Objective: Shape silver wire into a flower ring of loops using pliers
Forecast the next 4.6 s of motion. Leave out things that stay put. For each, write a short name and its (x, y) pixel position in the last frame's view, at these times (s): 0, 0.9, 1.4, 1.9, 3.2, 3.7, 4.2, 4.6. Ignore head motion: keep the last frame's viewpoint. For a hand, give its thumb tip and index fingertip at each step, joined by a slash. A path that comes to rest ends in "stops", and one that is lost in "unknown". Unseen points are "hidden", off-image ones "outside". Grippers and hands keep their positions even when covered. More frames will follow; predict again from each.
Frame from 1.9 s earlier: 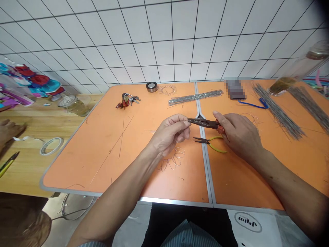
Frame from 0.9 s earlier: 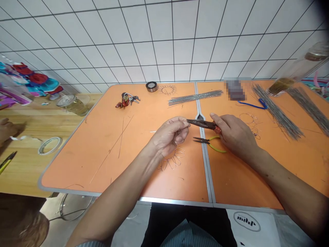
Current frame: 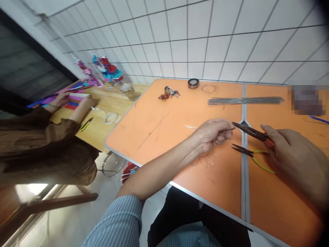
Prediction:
red-handled long-nose pliers: (263, 137) hidden hidden hidden (315, 160) stops
short silver wire piece: hidden hidden hidden hidden (233, 133) (235, 134) (237, 134) (241, 138)
left hand: (236, 126)/(231, 128) (235, 126)/(230, 128) (233, 125)/(230, 128) (232, 125)/(230, 127) (240, 126)/(236, 127) (236, 124)/(231, 128) (236, 130)/(230, 132) (239, 136)/(237, 138)

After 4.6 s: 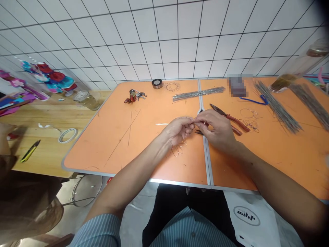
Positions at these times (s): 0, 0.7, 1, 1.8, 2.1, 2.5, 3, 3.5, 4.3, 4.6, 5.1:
looped silver wire flower ring: (176, 148) (176, 148) (176, 148) (176, 148) (173, 145) (174, 146) (181, 143) (190, 116) (194, 109) (192, 112) (197, 131)
short silver wire piece: (196, 122) (197, 119) (198, 117) (201, 118) (198, 122) (197, 123) (194, 129) (200, 119) (214, 110) (217, 109) (210, 121)
left hand: (195, 121)/(194, 123) (195, 118)/(194, 121) (197, 120)/(194, 125) (169, 123)/(172, 121) (171, 136)/(176, 136) (169, 134)/(171, 136) (163, 127)/(164, 123) (175, 110)/(170, 105) (192, 118)/(186, 110) (191, 119)/(187, 111) (196, 125)/(190, 128)
right hand: (199, 122)/(194, 124) (199, 116)/(200, 117) (197, 114)/(200, 116) (198, 115)/(203, 119) (198, 120)/(199, 122) (195, 123)/(196, 125) (189, 131)/(195, 131) (204, 121)/(202, 122) (211, 109)/(213, 114) (211, 109)/(215, 115) (206, 125)/(211, 127)

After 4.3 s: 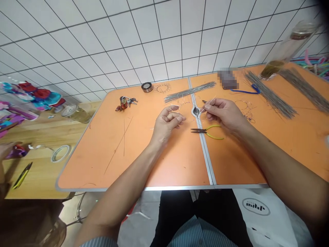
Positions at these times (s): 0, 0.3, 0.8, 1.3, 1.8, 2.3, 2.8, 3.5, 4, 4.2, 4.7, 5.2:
looped silver wire flower ring: (184, 108) (183, 111) (189, 130) (184, 122) (189, 127) (188, 137) (187, 140) (187, 140) (188, 141) (188, 141) (189, 144) (191, 148)
short silver wire piece: (206, 106) (209, 104) (203, 118) (210, 106) (200, 113) (193, 124) (192, 117) (190, 121) (191, 124) (191, 123) (191, 125) (193, 126)
left hand: (184, 117)/(177, 109) (183, 118)/(179, 111) (189, 124)/(184, 128) (187, 121)/(182, 122) (190, 126)/(186, 123) (191, 127)/(188, 126) (190, 126)/(187, 129) (190, 126)/(186, 129) (191, 126)/(189, 130) (192, 126)/(189, 129) (195, 129)/(192, 132) (196, 133)/(193, 136)
right hand: (202, 106)/(206, 110) (202, 105)/(208, 110) (200, 123)/(205, 124) (207, 102)/(212, 106) (195, 117)/(199, 118) (191, 128)/(195, 129) (193, 117)/(195, 119) (194, 120)/(192, 125) (194, 122)/(192, 126) (193, 122)/(192, 126) (194, 124)/(194, 128) (189, 123)/(195, 123)

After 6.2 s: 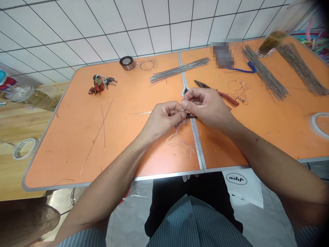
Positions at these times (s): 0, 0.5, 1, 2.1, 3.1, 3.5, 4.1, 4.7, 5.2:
red-handled long-nose pliers: (218, 93) (218, 93) (218, 93) (218, 93) (208, 82) (177, 86) (181, 86) (184, 86) (181, 95)
looped silver wire flower ring: (182, 136) (178, 125) (178, 124) (178, 122) (162, 112) (160, 109) (170, 117) (171, 115) (160, 101)
left hand: (192, 116)/(184, 118) (177, 102)/(173, 105) (178, 100)/(172, 104) (172, 97)/(168, 103) (149, 86)/(150, 92) (145, 82)/(145, 89) (162, 91)/(160, 97) (160, 91)/(158, 96) (140, 79)/(139, 86)
right hand: (176, 105)/(184, 106) (178, 111)/(180, 110) (178, 111)/(180, 110) (186, 103)/(186, 101) (202, 94)/(207, 98) (177, 94)/(182, 97) (177, 102)/(181, 96) (178, 96)/(183, 95) (187, 106)/(186, 107)

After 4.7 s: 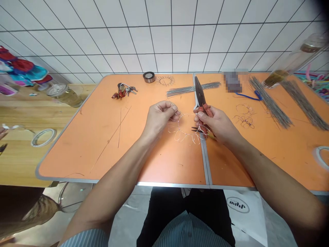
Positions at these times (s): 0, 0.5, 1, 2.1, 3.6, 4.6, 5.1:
red-handled long-nose pliers: (204, 108) (197, 112) (192, 118) stops
looped silver wire flower ring: (185, 128) (178, 115) stops
left hand: (179, 106)/(176, 110) (166, 95)/(163, 101) (164, 93)/(161, 100) (165, 96)/(163, 100) (166, 97)/(164, 101) (166, 95)/(163, 101) (165, 93)/(161, 100)
right hand: (194, 113)/(197, 112) (199, 122)/(198, 123) (198, 122)/(193, 124) (196, 123)/(189, 120) (192, 124)/(191, 127) (192, 125)/(194, 130) (194, 124)/(189, 121)

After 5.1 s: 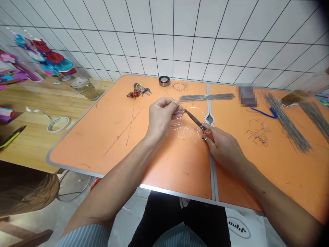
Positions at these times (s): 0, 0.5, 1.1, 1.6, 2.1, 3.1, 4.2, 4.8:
right hand: (205, 134)/(200, 129) (210, 133)/(204, 123) (207, 134)/(201, 128) (206, 134)/(200, 134) (203, 134)/(201, 137) (205, 133)/(199, 129) (204, 134)/(200, 133) (204, 134)/(201, 140)

